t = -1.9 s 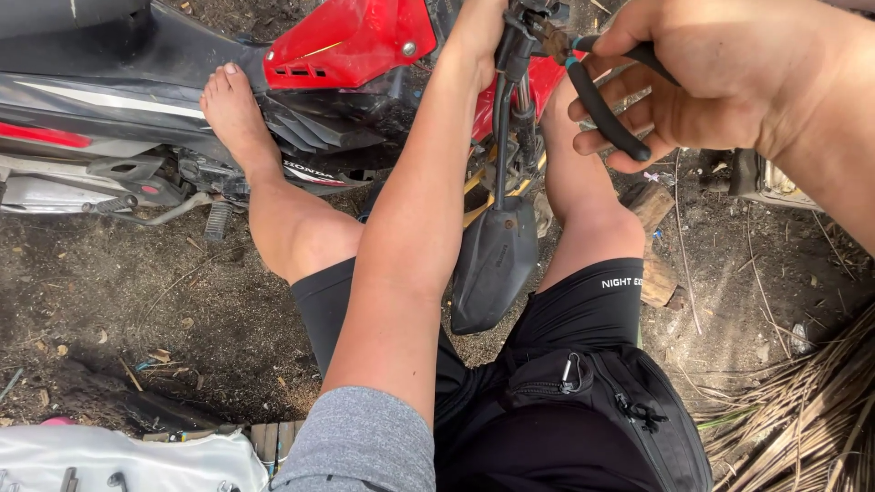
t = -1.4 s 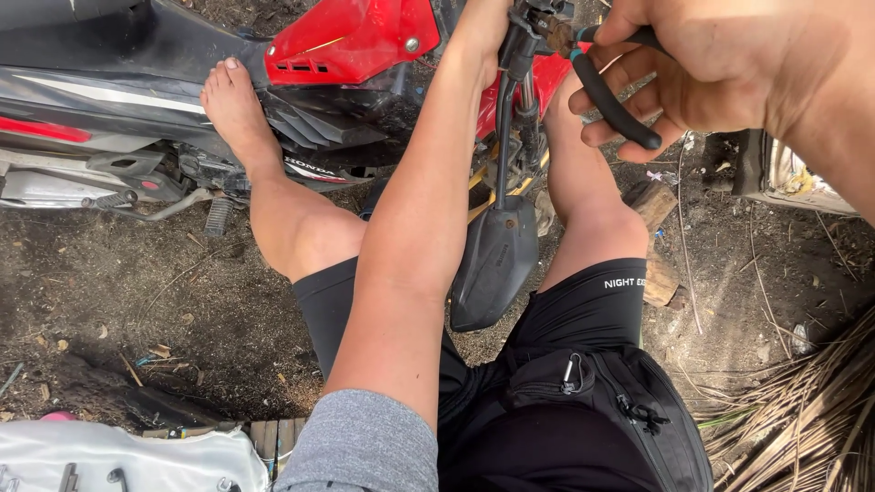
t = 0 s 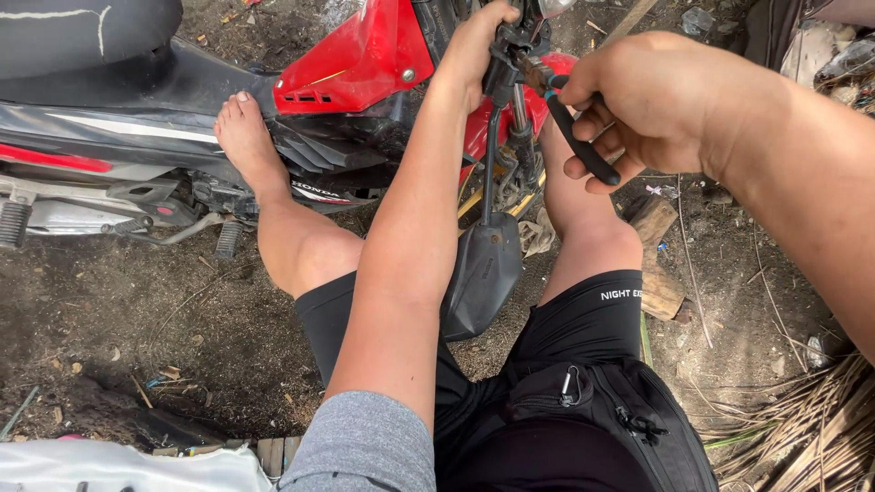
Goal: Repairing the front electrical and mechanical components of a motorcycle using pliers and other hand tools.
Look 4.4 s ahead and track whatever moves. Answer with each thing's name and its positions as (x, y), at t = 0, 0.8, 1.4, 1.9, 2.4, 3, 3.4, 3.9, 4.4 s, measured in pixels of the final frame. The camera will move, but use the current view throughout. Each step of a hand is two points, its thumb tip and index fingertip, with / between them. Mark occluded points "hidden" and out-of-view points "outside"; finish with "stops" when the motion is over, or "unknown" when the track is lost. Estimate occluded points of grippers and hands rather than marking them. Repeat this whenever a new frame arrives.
pliers with black and teal handles: (550, 85) (556, 75) (563, 96) (623, 190) (618, 187) (642, 201) (658, 210) (651, 209) (650, 211)
left hand: (505, 12)/(521, 22) (506, 8)/(521, 29) (511, 13)/(525, 31) (483, 4)/(454, 12) (495, 3)/outside (673, 184)/(691, 135) (685, 180)/(696, 160) (683, 174)/(692, 162) (674, 179)/(691, 160)
right hand: (569, 91)/(565, 125) (583, 59)/(581, 95) (584, 102)/(581, 140) (609, 244)/(614, 227) (604, 237)/(610, 233) (615, 244)/(606, 212) (616, 254)/(603, 240) (606, 255)/(610, 258) (608, 254)/(591, 246)

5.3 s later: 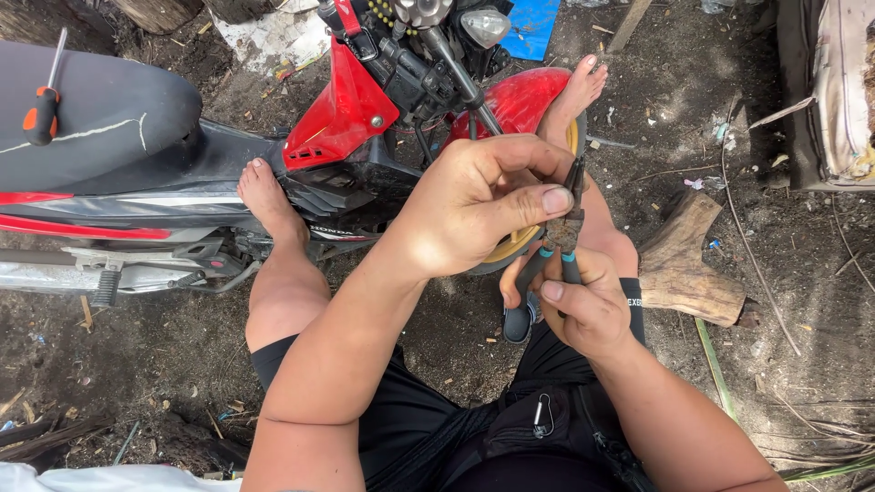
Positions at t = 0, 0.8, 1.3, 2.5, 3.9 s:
pliers with black and teal handles: (563, 238) (560, 236) (573, 246) (383, 327) outside
left hand: (559, 206)/(570, 186) (558, 202)/(572, 182) (561, 223)/(578, 216) (362, 387)/(362, 363) outside/(346, 471)
right hand: (550, 291)/(554, 295) (550, 290)/(554, 300) (549, 274)/(542, 270) (422, 375)/(441, 376) outside

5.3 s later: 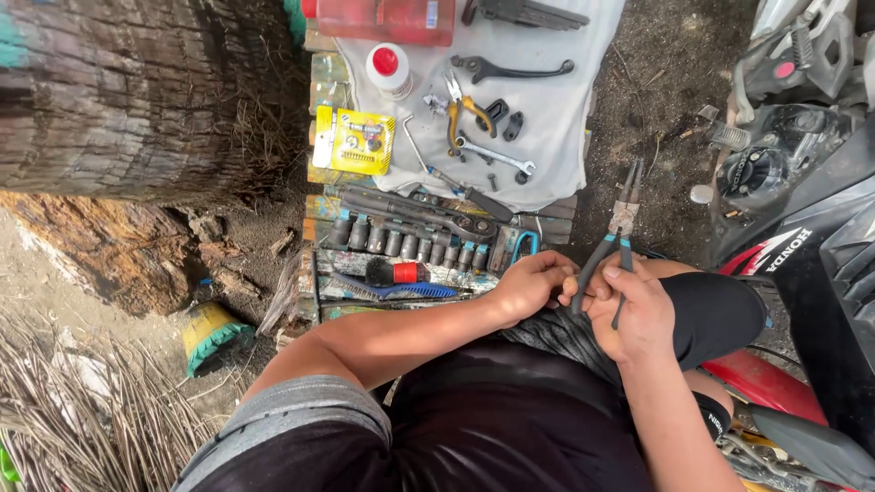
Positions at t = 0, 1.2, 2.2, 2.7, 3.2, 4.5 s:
pliers with black and teal handles: (619, 230) (605, 229) (367, 448) outside outside outside
left hand: (569, 270)/(576, 274) (508, 295)/(511, 294) outside outside outside outside
right hand: (608, 266)/(605, 272) (603, 267)/(610, 279) (395, 465)/(407, 472) outside outside outside

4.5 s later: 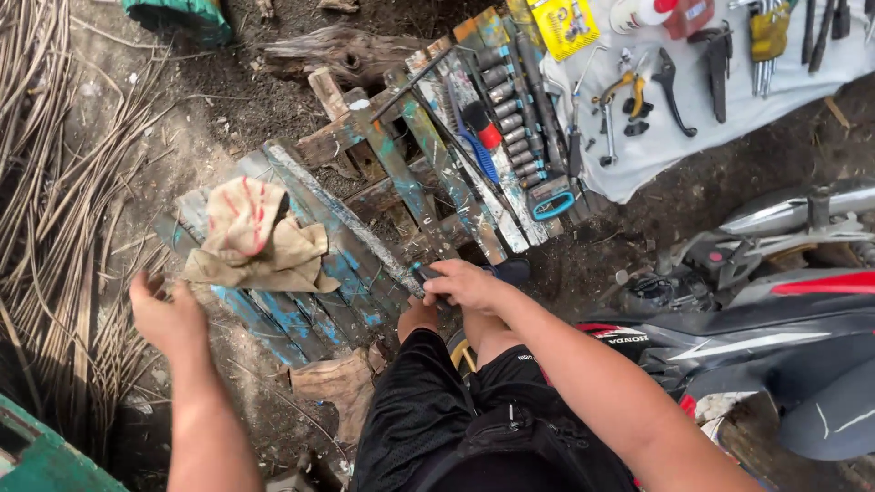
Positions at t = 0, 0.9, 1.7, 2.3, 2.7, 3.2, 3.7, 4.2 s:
pliers with black and teal handles: (421, 273) (442, 248) (456, 244) (497, 247) (532, 240) (586, 200) (506, 208) (500, 207)
long dark metal wrench handle: (544, 102) (542, 87) (554, 72) (619, 235) (642, 216) (594, 93) (515, 124) (508, 117)
left hand: (180, 286)/(144, 271) (451, 254)/(456, 246) (469, 256)/(470, 241) (500, 265)/(509, 253) (534, 267)/(532, 243) (607, 235)/(580, 204) (519, 230)/(516, 212) (513, 218)/(505, 206)
right hand: (429, 285)/(429, 293) (566, 136)/(578, 121) (561, 121)/(560, 121) (628, 278)/(623, 291) (665, 260)/(664, 267) (615, 134)/(617, 139) (551, 149)/(551, 143) (560, 168)/(545, 167)

